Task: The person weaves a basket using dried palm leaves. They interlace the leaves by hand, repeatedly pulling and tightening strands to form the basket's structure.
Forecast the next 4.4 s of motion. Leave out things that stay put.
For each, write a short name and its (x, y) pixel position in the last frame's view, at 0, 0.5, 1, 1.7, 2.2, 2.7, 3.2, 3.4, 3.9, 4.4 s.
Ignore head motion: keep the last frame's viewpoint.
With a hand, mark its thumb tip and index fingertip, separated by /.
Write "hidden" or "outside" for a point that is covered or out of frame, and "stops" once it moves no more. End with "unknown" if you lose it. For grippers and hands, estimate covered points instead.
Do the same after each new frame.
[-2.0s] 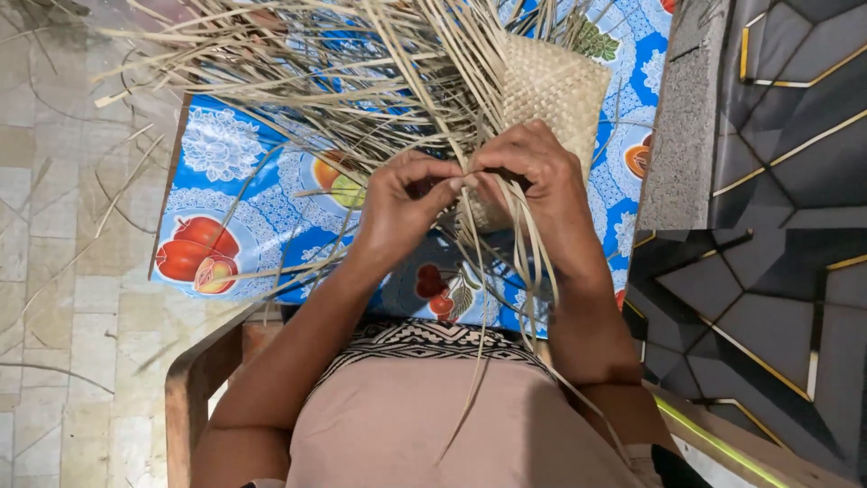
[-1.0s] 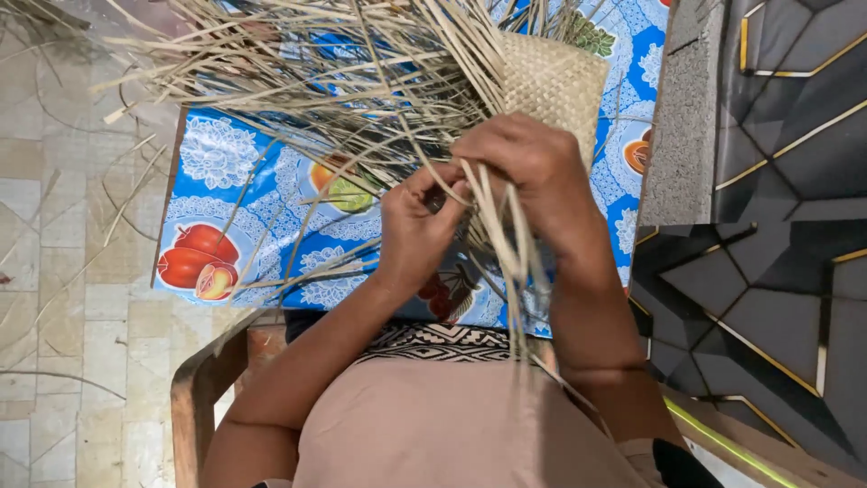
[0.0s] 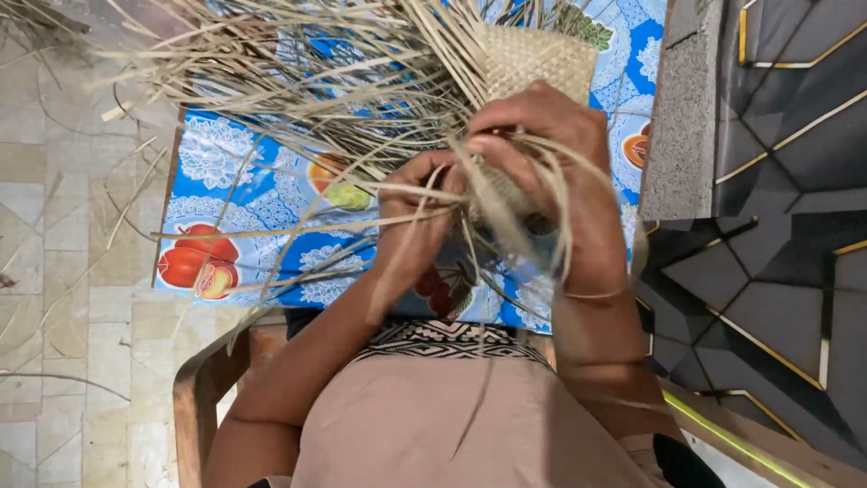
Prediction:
partly woven palm leaf basket: (526, 75) (523, 106) (518, 84) (517, 76) (517, 105) (506, 80) (508, 93) (511, 91) (505, 108) (516, 121)
left hand: (464, 167)/(474, 172) (461, 165)/(457, 172) (469, 172)/(455, 160) (465, 174)/(467, 173) (449, 180)/(456, 197) (465, 162)/(461, 154) (463, 154)/(462, 145) (471, 162)/(474, 151) (462, 139)/(451, 160) (474, 143)/(469, 155)
right hand: (460, 138)/(465, 131) (461, 186)/(458, 165) (452, 171)/(448, 139) (464, 136)/(450, 129) (480, 160)/(459, 167) (472, 133)/(475, 121) (470, 150)/(465, 147) (465, 143)/(464, 141) (480, 192)/(465, 175) (420, 275)/(421, 245)

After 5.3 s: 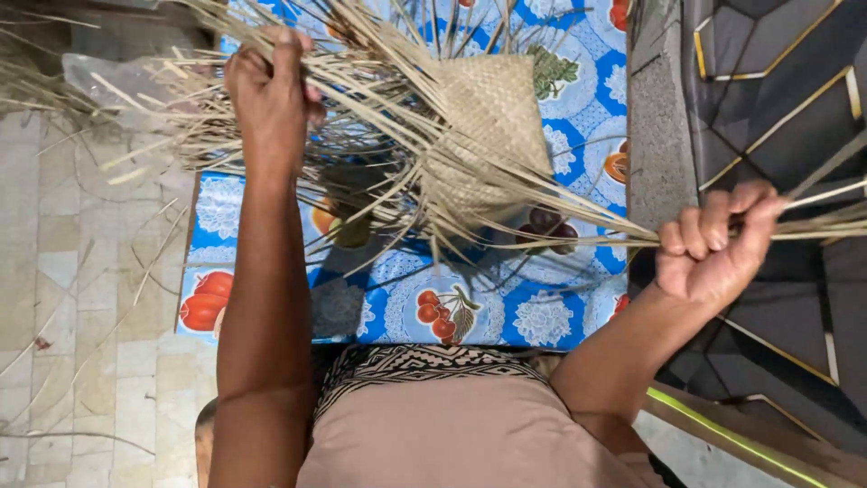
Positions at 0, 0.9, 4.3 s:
partly woven palm leaf basket: (481, 136) (491, 150) (489, 170)
left hand: (284, 26)/(320, 51) (429, 196)/(435, 206) (455, 216)/(447, 211)
right hand: (783, 208)/(737, 215) (592, 172)/(594, 155) (823, 173)/(826, 177)

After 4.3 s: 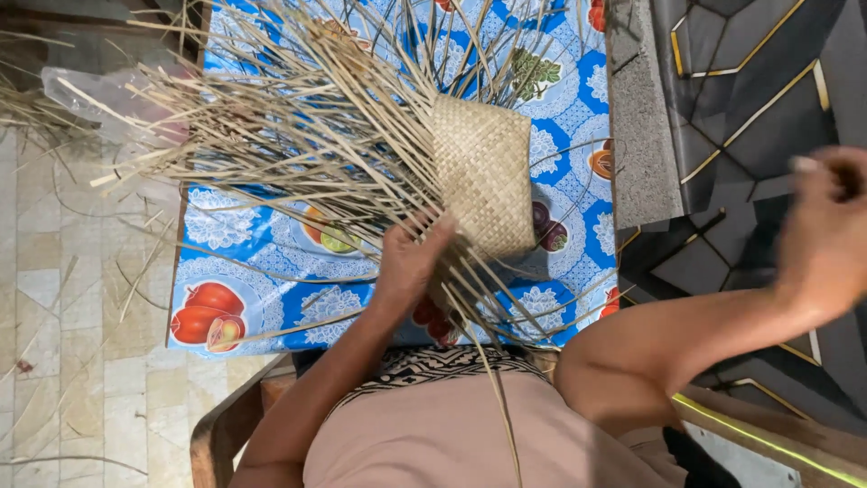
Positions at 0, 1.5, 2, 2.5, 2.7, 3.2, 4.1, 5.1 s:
partly woven palm leaf basket: (477, 174) (504, 158) (500, 172) (498, 169) (496, 168) (495, 172) (495, 162) (480, 143)
left hand: (447, 221)/(439, 216) (16, 322)/(26, 328) unknown
right hand: (796, 169)/(799, 173) (285, 284)/(273, 263) unknown

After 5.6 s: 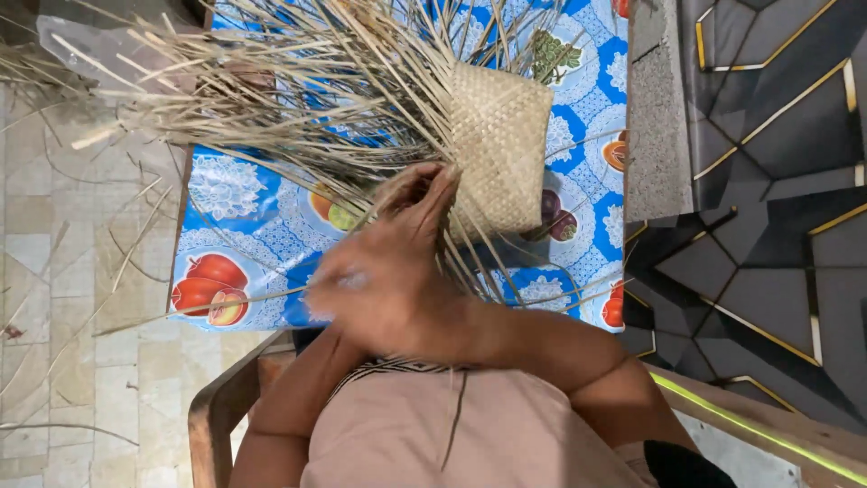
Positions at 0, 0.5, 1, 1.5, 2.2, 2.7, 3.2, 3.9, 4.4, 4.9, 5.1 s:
partly woven palm leaf basket: (493, 149) (476, 151) (481, 99) (489, 155) (493, 117) (496, 125) (491, 113) (482, 139) (482, 122) stops
left hand: (427, 184)/(392, 208) (460, 186)/(454, 186) (452, 185)/(461, 192) (455, 176)/(456, 174) (453, 121)/(453, 124) (468, 128)/(461, 129) (455, 172)/(455, 160) (424, 179)/(424, 183) (421, 188)/(426, 193) (415, 195)/(424, 187) (410, 204)/(425, 187)
right hand: (394, 258)/(386, 230) (472, 144)/(463, 141) (436, 161)/(433, 150) (561, 165)/(559, 166) (501, 254)/(508, 268) (309, 205)/(324, 217) (385, 220)/(370, 219) (523, 228)/(535, 158) (441, 208)/(427, 195) (422, 179)/(415, 178) (426, 182)/(417, 181)

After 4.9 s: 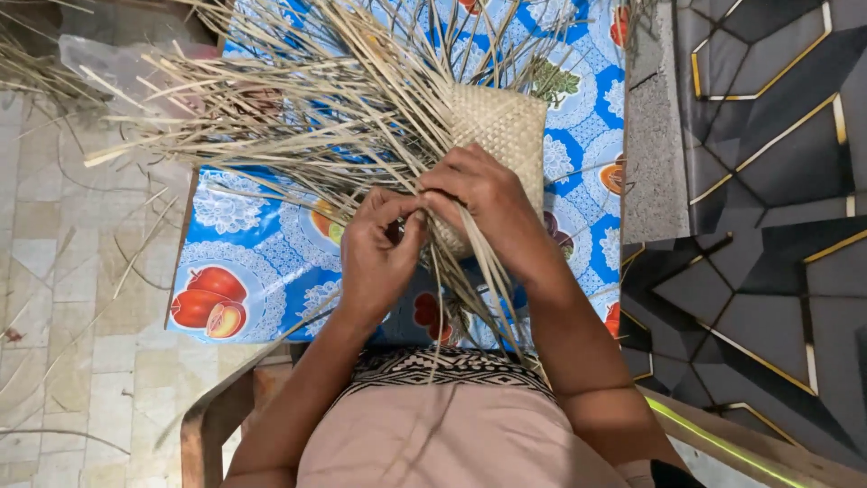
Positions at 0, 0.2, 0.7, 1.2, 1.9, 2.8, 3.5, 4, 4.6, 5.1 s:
partly woven palm leaf basket: (490, 136) (488, 135) (487, 134) (494, 145) (485, 141) (478, 109) (484, 123) (480, 132) (482, 116) (480, 159)
left hand: (414, 207)/(424, 198) (409, 215)/(425, 199) (427, 214)/(436, 206) (426, 201)/(437, 202) (425, 196)/(421, 187) (431, 193)/(436, 195) (437, 197)/(438, 211) (433, 195)/(432, 194) (448, 204)/(449, 206) (436, 209)/(436, 199)
right hand: (422, 191)/(415, 190) (426, 195)/(417, 193) (424, 187)/(409, 181) (428, 223)/(426, 213) (438, 214)/(431, 211) (435, 170)/(428, 160) (428, 185)/(418, 180) (438, 202)/(433, 197) (433, 176)/(419, 172) (454, 223)/(444, 221)

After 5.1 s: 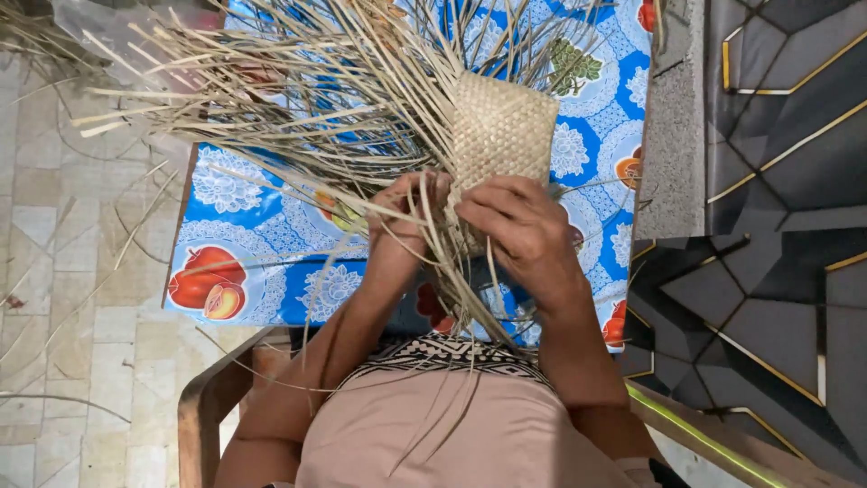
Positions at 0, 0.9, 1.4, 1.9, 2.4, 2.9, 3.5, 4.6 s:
partly woven palm leaf basket: (496, 146) (485, 122) (492, 145) (492, 143) (497, 146) (482, 136) (459, 114) (467, 148)
left hand: (446, 198)/(446, 187) (451, 181)/(442, 181) (454, 135)/(444, 141) (224, 37)/(239, 46) (459, 178)/(443, 217) (476, 194)/(472, 174) (434, 173)/(428, 162) (366, 150)/(390, 143)
right hand: (466, 214)/(456, 211) (448, 188)/(440, 182) (411, 281)/(429, 264) (625, 194)/(662, 188) (560, 155)/(578, 113) (516, 196)/(561, 146) (436, 166)/(416, 164) (276, 347)/(250, 350)

